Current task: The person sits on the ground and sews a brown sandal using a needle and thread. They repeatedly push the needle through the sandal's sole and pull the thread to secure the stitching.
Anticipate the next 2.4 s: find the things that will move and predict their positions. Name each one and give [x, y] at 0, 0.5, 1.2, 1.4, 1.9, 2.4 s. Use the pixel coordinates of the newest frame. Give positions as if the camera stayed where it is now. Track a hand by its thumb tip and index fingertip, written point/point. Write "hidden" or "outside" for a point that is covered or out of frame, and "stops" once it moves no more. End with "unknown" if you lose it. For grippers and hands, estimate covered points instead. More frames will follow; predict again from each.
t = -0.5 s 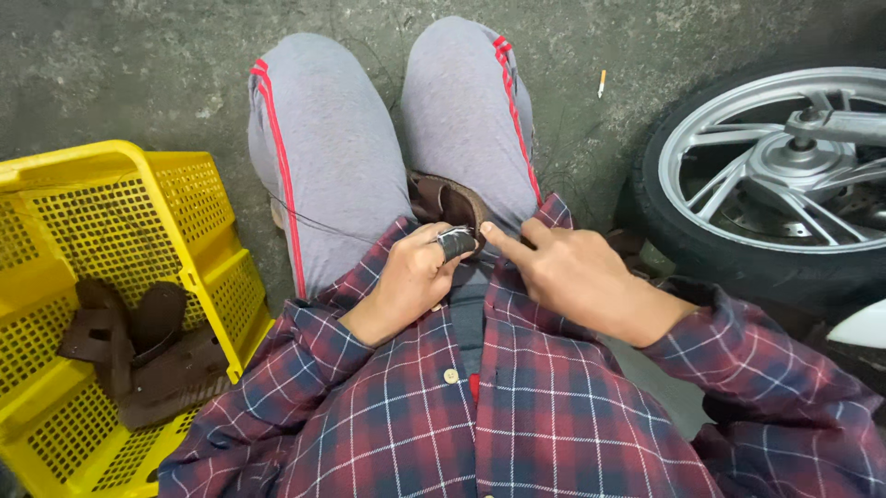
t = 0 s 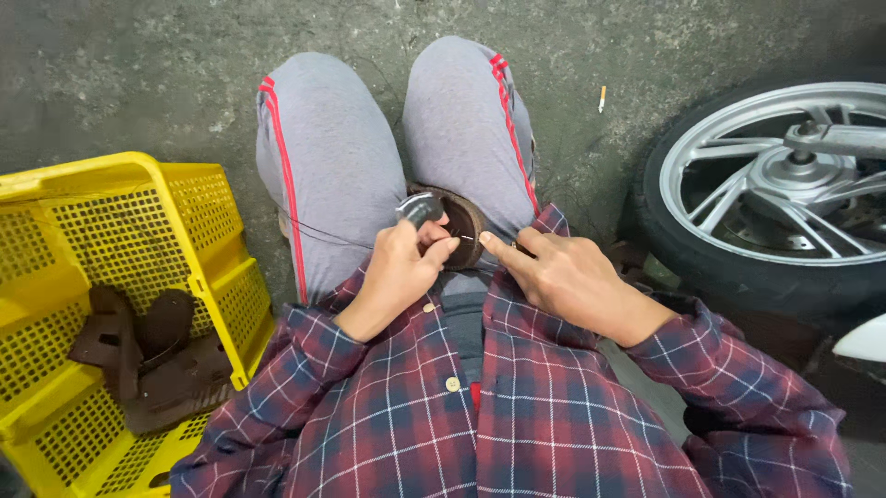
sewing awl with brown handle: [472, 239] [502, 251] [543, 266] [529, 279] [492, 265] [857, 164]
black thread: [336, 239] [352, 239] [347, 233] [348, 238] [347, 238] [363, 234]
left hand: [452, 238]/[450, 230] [472, 241]/[467, 234] [464, 260]/[448, 264] [474, 266]/[467, 271] [462, 251]/[462, 271] [462, 249]/[453, 230]
right hand: [512, 262]/[486, 243] [580, 282]/[527, 248] [508, 268]/[510, 262] [497, 288]/[498, 282] [503, 282]/[492, 263] outside/[885, 80]

